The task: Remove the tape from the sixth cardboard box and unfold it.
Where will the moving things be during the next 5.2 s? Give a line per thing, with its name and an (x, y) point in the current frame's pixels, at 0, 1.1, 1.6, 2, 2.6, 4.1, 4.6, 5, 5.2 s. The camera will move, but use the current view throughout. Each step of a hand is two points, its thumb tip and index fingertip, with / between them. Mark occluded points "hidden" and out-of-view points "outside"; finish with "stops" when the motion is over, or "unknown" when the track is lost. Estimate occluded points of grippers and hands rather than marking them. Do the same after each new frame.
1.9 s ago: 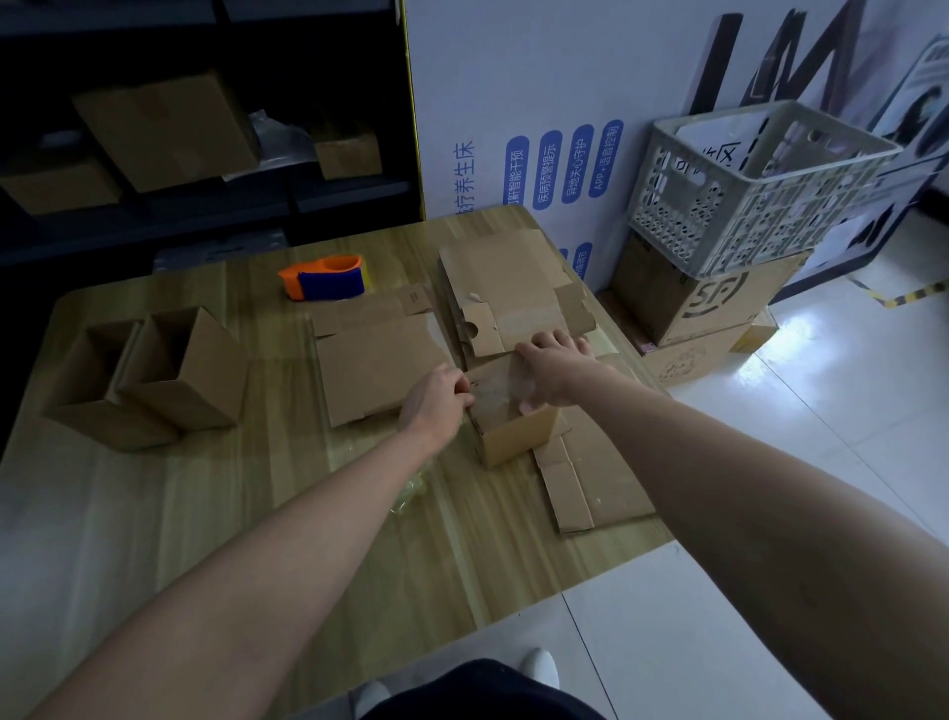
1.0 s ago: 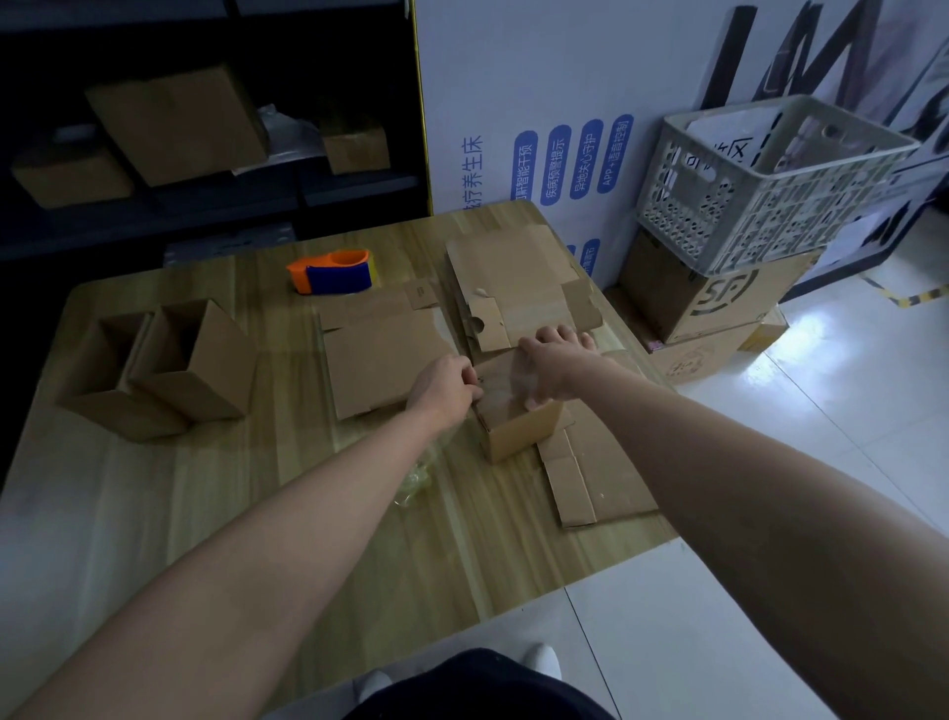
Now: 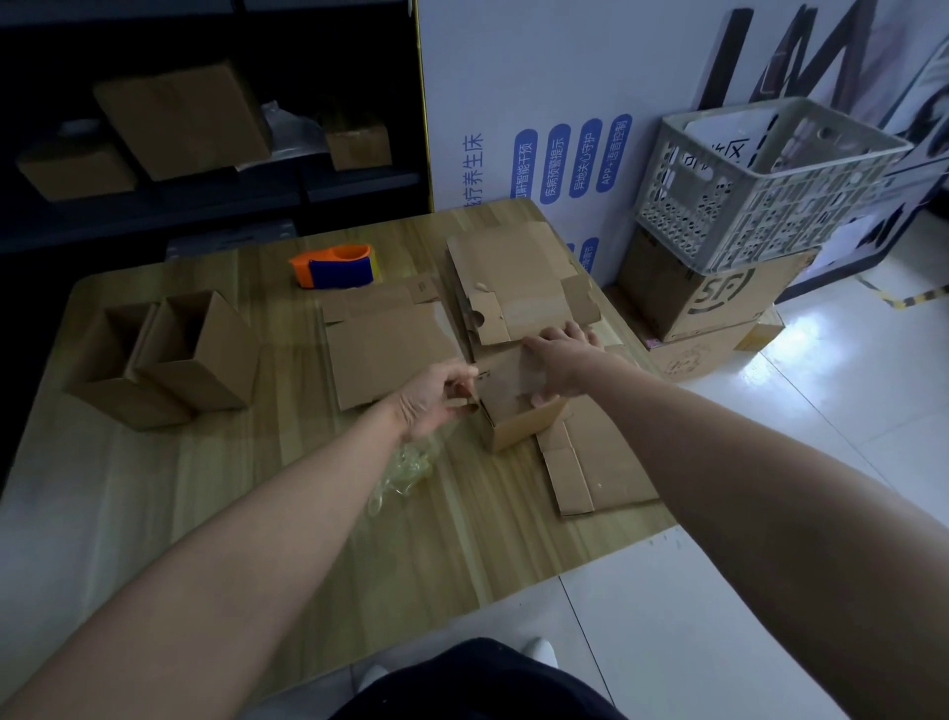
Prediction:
small brown cardboard box: (517, 395) (538, 413) (535, 412) (505, 356) (473, 350) (447, 387) (424, 356) (415, 338) (419, 324)
strip of clear tape: (489, 380) (517, 388) (497, 378) (365, 373) (377, 462) (372, 450) stops
left hand: (480, 378)/(472, 383) (522, 352)/(494, 382) (490, 366)/(486, 341) (360, 366)/(360, 360) (374, 451)/(382, 448) (413, 380)/(399, 347) (401, 351)/(368, 338) (383, 321)/(384, 324) (380, 307)/(377, 298)
right hand: (532, 399)/(521, 337) (563, 440)/(565, 354) (551, 438)/(545, 356) (533, 391)/(529, 310) (496, 381)/(498, 299) (465, 360)/(478, 349) (437, 309)/(444, 320) (427, 323)/(461, 274) (428, 312)/(457, 268)

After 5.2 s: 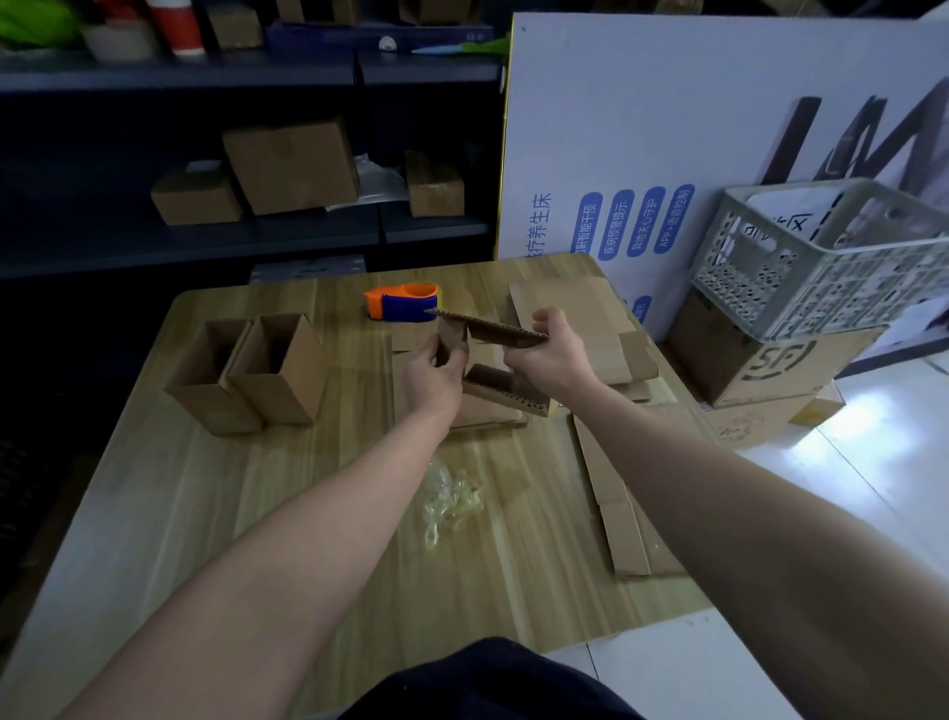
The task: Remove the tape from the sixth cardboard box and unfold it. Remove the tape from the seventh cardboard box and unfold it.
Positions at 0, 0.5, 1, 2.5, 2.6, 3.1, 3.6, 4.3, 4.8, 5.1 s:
small brown cardboard box: (492, 364) (487, 370) (528, 402) (256, 540) (232, 546) (225, 542) (221, 520) (207, 514) stops
small brown cardboard box: (279, 370) (279, 370) (279, 370) (279, 370) (279, 370) (279, 370) (284, 365) (375, 342) (585, 409) (619, 455)
left hand: (460, 344)/(455, 335) (434, 346)/(448, 343) (454, 371)/(470, 359) (219, 524)/(169, 515) (200, 530)/(157, 515) (242, 545)/(216, 498) (230, 508)/(211, 473) (339, 373)/(319, 342) (548, 411)/(532, 398) (579, 454)/(573, 444)
right hand: (504, 353)/(533, 315) (519, 379)/(500, 376) (549, 388)/(587, 382) (324, 522)/(328, 515) (310, 527)/(309, 526) (289, 449)/(295, 446) (279, 399)/(279, 374) (400, 300)/(400, 319) (634, 375)/(628, 384) (644, 427)/(665, 416)

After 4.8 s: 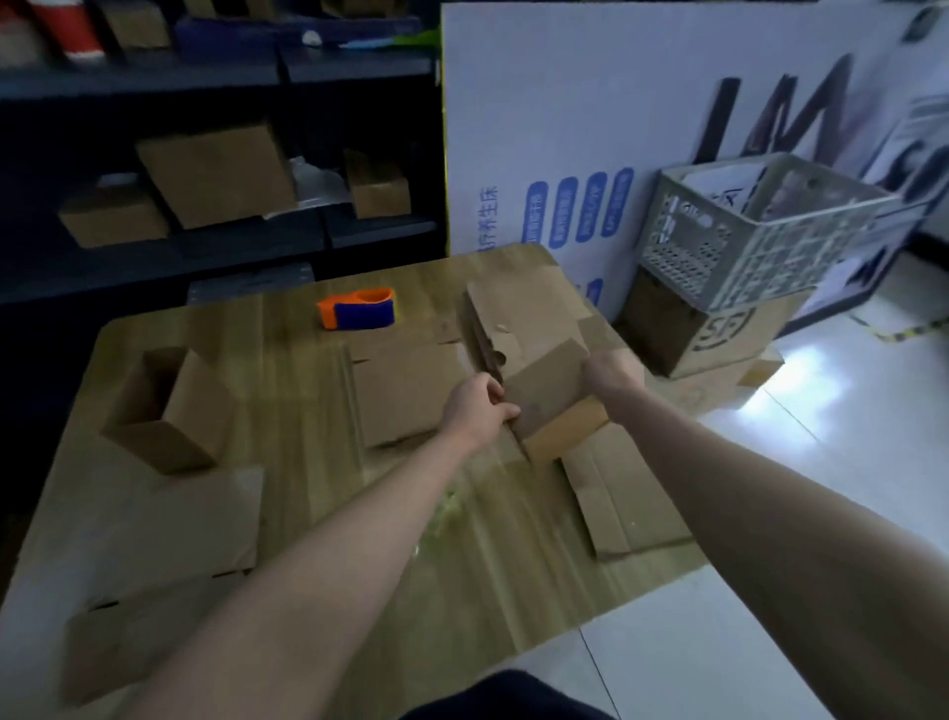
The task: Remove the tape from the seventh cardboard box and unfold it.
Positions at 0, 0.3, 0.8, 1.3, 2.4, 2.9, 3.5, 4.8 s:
small brown cardboard box: (553, 401) (590, 441) (571, 451) (570, 445) (520, 424) (504, 403) (474, 401) (501, 384)
strip of clear tape: hidden hidden hidden (552, 428) (487, 386) (425, 383) (427, 375) (431, 487)
left hand: (518, 408)/(501, 397) (553, 446)/(546, 437) (542, 450)/(536, 450) (517, 429)/(530, 427) (475, 368)/(470, 367) (382, 388)/(379, 367) (444, 367)/(428, 377) (423, 489)/(430, 481)
right hand: (597, 362)/(592, 372) (612, 411)/(630, 398) (587, 480)/(565, 391) (574, 479)/(564, 394) (515, 440)/(523, 354) (512, 434)/(527, 353) (487, 422)/(500, 323) (525, 419)/(530, 349)

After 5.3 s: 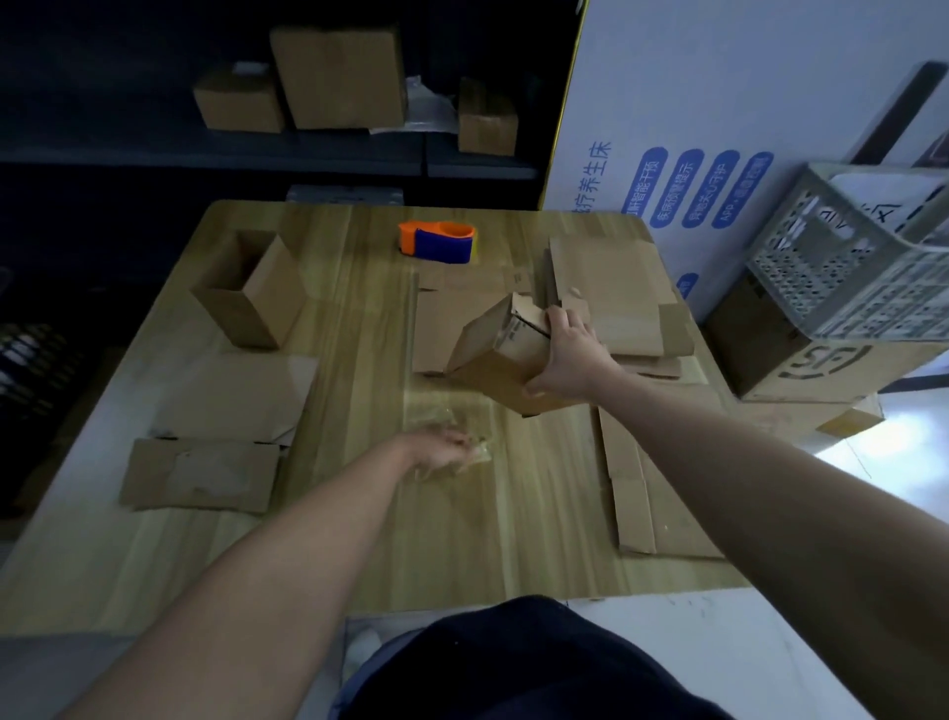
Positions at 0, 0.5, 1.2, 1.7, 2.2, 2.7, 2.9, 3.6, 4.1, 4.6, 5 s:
small brown cardboard box: (507, 353) (498, 372) (524, 358) (531, 366) (546, 348) (540, 334) (536, 342) (541, 321) (550, 322) (557, 345) (568, 442)
strip of clear tape: (463, 441) (438, 417) (449, 418) (449, 418) hidden hidden hidden hidden hidden hidden hidden
left hand: (478, 447)/(463, 435) (442, 427)/(429, 403) (439, 346)/(439, 312) (516, 313)/(502, 321) (514, 317)/(513, 314) (514, 334)/(507, 294) (530, 329)/(504, 304) (506, 289)/(501, 293) (493, 279)/(513, 290) (494, 290)/(513, 301) (530, 421)/(512, 414)
right hand: (522, 392)/(545, 318) (502, 406)/(532, 337) (512, 383)/(553, 323) (516, 376)/(550, 309) (552, 346)/(578, 308) (576, 304)/(578, 331) (562, 306)/(574, 326) (553, 317)/(597, 293) (587, 331)/(618, 296) (605, 322)/(640, 309) (619, 413)/(632, 413)

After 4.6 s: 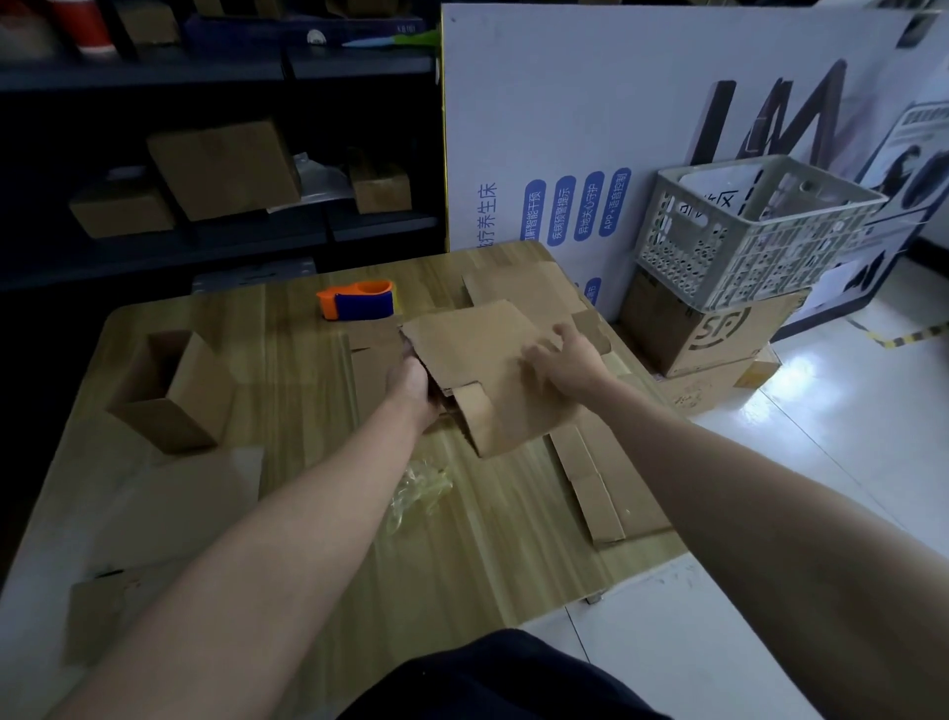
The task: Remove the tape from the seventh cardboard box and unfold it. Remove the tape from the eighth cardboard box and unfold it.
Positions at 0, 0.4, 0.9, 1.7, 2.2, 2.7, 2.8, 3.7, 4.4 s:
small brown cardboard box: (492, 373) (525, 458) (542, 508) (512, 526) (520, 534) stops
small brown cardboard box: (172, 390) (172, 390) (172, 390) (172, 390) (172, 390) (182, 388) (175, 394) (288, 321) (428, 341)
left hand: (422, 338)/(442, 343) (485, 449)/(468, 447) (502, 517)/(467, 475) (461, 545)/(472, 492) (362, 394)/(376, 376) (105, 379)/(114, 348) (80, 389)/(85, 358) (237, 378)/(168, 298) (409, 359)/(391, 306)
right hand: (526, 345)/(553, 326) (560, 420)/(571, 417) (583, 467)/(583, 469) (549, 462)/(545, 464) (410, 384)/(404, 363) (156, 379)/(152, 355) (138, 392)/(140, 368) (284, 259)/(298, 272) (428, 355)/(424, 261)

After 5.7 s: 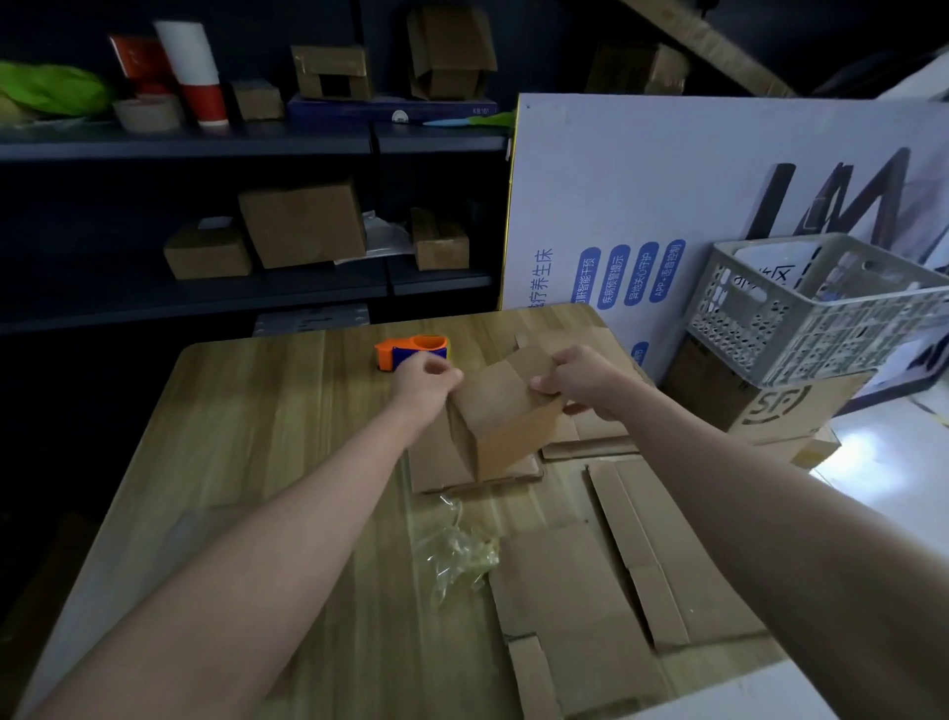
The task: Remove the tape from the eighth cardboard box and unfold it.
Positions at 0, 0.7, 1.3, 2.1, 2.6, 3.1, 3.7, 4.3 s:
small brown cardboard box: (507, 411) (571, 530) (572, 536) stops
left hand: (458, 369)/(455, 371) (570, 524)/(562, 496) (552, 522)/(540, 519) (546, 515)/(547, 527) (545, 516)/(545, 521) (540, 516)/(546, 517) (545, 516)/(553, 519) (565, 519)/(552, 517)
right hand: (532, 381)/(535, 385) (597, 531)/(591, 457) (600, 536)/(580, 473) (600, 540)/(582, 477) stops

